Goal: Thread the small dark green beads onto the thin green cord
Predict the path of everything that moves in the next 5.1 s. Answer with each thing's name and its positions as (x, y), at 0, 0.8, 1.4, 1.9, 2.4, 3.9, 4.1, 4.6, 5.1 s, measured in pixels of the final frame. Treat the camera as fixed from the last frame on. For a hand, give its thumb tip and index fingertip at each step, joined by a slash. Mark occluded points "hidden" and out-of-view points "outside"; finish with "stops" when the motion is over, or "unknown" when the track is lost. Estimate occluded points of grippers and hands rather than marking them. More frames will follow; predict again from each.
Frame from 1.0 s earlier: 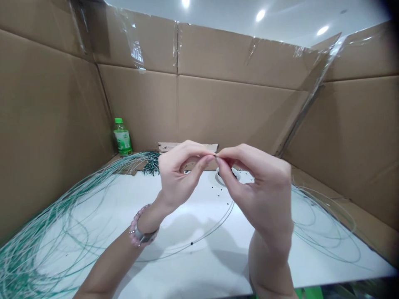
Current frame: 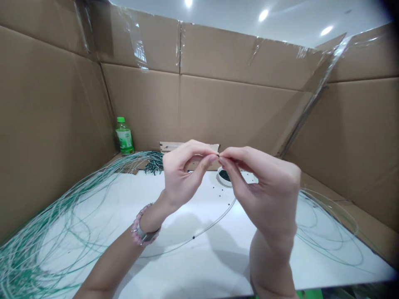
thin pale green cord with threaded beads: (213, 223) (206, 210) (212, 210) (213, 218) (212, 211) (223, 208) (218, 213) (216, 220) (218, 226)
small dark green bead: hidden hidden hidden hidden hidden hidden (206, 144) (214, 156) (219, 160)
left hand: (218, 157)/(218, 158) (213, 153)/(214, 156) (219, 155)/(216, 158) (217, 154)/(216, 159) (215, 151)/(213, 157) (218, 154)/(216, 157) (208, 143)/(206, 142) (214, 156)/(215, 154) (219, 161)/(223, 158)
right hand: (227, 159)/(221, 168) (215, 154)/(215, 157) (216, 158)/(217, 157) (218, 173)/(219, 170) (216, 168)/(217, 166) (232, 148)/(234, 153) (227, 152)/(230, 155) (219, 169)/(222, 170) (223, 171)/(223, 173)

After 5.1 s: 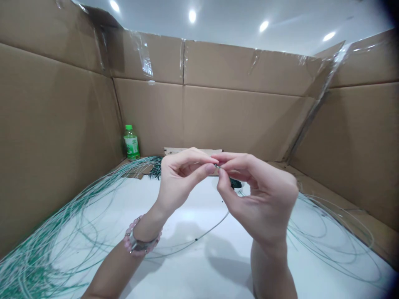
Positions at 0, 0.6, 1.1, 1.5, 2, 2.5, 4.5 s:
thin pale green cord with threaded beads: (214, 227) (213, 226) (214, 229) (211, 221) (210, 221) (208, 218) hidden
left hand: (216, 166)/(219, 164) (212, 169)/(221, 167) (213, 172)/(215, 172) (213, 165)/(214, 167) (212, 165)/(215, 163) (207, 162)/(213, 163) (227, 202)/(227, 202)
right hand: (220, 176)/(219, 178) (219, 175)/(218, 176) (222, 173)/(219, 178) (221, 170)/(220, 172) (219, 166)/(218, 167) (226, 165)/(220, 171) unknown

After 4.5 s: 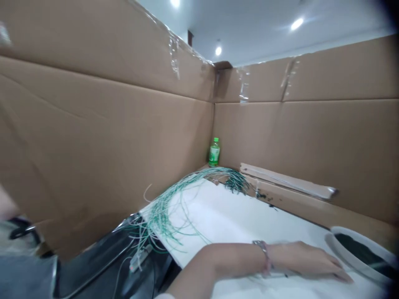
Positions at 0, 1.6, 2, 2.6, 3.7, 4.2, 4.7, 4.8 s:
thin pale green cord with threaded beads: hidden outside (395, 297) outside outside outside outside outside
left hand: (347, 279)/(347, 280) (357, 287)/(344, 280) (338, 183)/(344, 190) (385, 198)/(378, 204) (375, 199)/(372, 203) (374, 202)/(374, 205) (377, 205)/(377, 208) (376, 204)/(378, 206)

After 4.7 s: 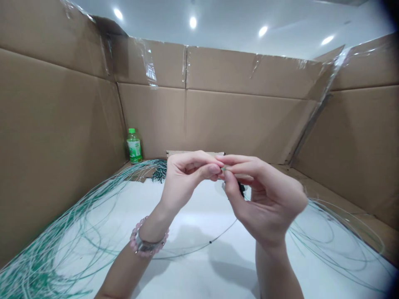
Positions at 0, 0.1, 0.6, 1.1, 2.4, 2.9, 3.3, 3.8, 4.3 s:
thin pale green cord with threaded beads: (226, 232) (226, 233) (222, 228) (219, 217) (216, 218) (217, 220) (224, 240) (219, 226) (219, 225)
small dark green bead: (221, 169) (221, 169) (221, 166) (216, 160) (217, 163) (219, 165) (218, 167) (220, 166) (221, 166)
left hand: (222, 166)/(223, 168) (222, 165)/(222, 166) (223, 165)/(222, 167) (218, 160)/(218, 158) (214, 166)/(217, 163) (216, 167)/(220, 166) (213, 167)/(218, 171) (219, 168)/(222, 170) (218, 168)/(222, 170)
right hand: (224, 180)/(224, 178) (223, 178)/(223, 178) (222, 174)/(223, 176) (218, 170)/(217, 169) (229, 168)/(226, 169) (231, 170)/(226, 176) (229, 171)/(225, 176) (233, 170)/(231, 177) (234, 170)/(230, 179)

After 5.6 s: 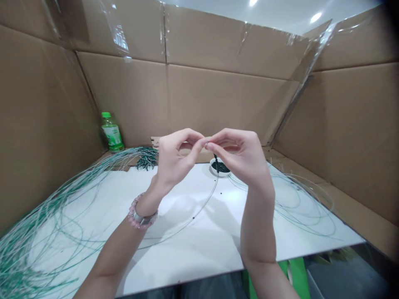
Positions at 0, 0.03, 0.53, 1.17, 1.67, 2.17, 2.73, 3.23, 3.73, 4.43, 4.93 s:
thin pale green cord with threaded beads: (208, 199) (209, 199) (217, 198) (217, 193) (200, 216) (200, 212) (200, 213) (200, 212) (201, 213) (200, 206) (204, 214)
small dark green bead: hidden hidden hidden hidden (193, 145) (196, 146) (198, 148) (198, 147) (201, 148) (203, 148) (206, 148)
left hand: (207, 142)/(205, 145) (207, 140)/(205, 143) (220, 194)/(223, 192) (216, 153)/(213, 160) (196, 138)/(193, 154) (194, 142)/(196, 149) (197, 144)/(200, 148) (198, 143)/(198, 146) (199, 144)/(201, 148) (202, 144)/(206, 147) (202, 150)/(207, 147)
right hand: (207, 146)/(206, 146) (209, 144)/(207, 146) (223, 134)/(225, 140) (230, 133)/(231, 139) (204, 157)/(204, 156) (202, 160)/(201, 154) (204, 160)/(204, 155) (204, 158)/(205, 154) (203, 159)/(204, 156) (207, 158)/(205, 153) (209, 158)/(204, 155)

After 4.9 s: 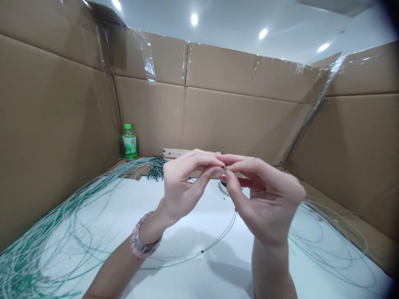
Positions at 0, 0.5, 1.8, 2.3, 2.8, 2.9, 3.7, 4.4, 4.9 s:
thin pale green cord with threaded beads: (221, 237) (225, 244) (226, 225) (235, 223) (231, 219) (229, 221) (224, 234) (232, 252) (230, 247)
small dark green bead: hidden hidden hidden hidden hidden (211, 154) (224, 174) (229, 181) (228, 179)
left hand: (219, 169)/(225, 168) (221, 172)/(228, 170) (223, 156)/(225, 162) unknown
right hand: (225, 178)/(224, 176) (228, 178)/(226, 177) (233, 164)/(230, 167) (239, 164)/(241, 167) (239, 161)/(241, 164) (235, 165)/(239, 167) (225, 186)/(228, 186) (231, 190)/(231, 190) (228, 185)/(229, 185)

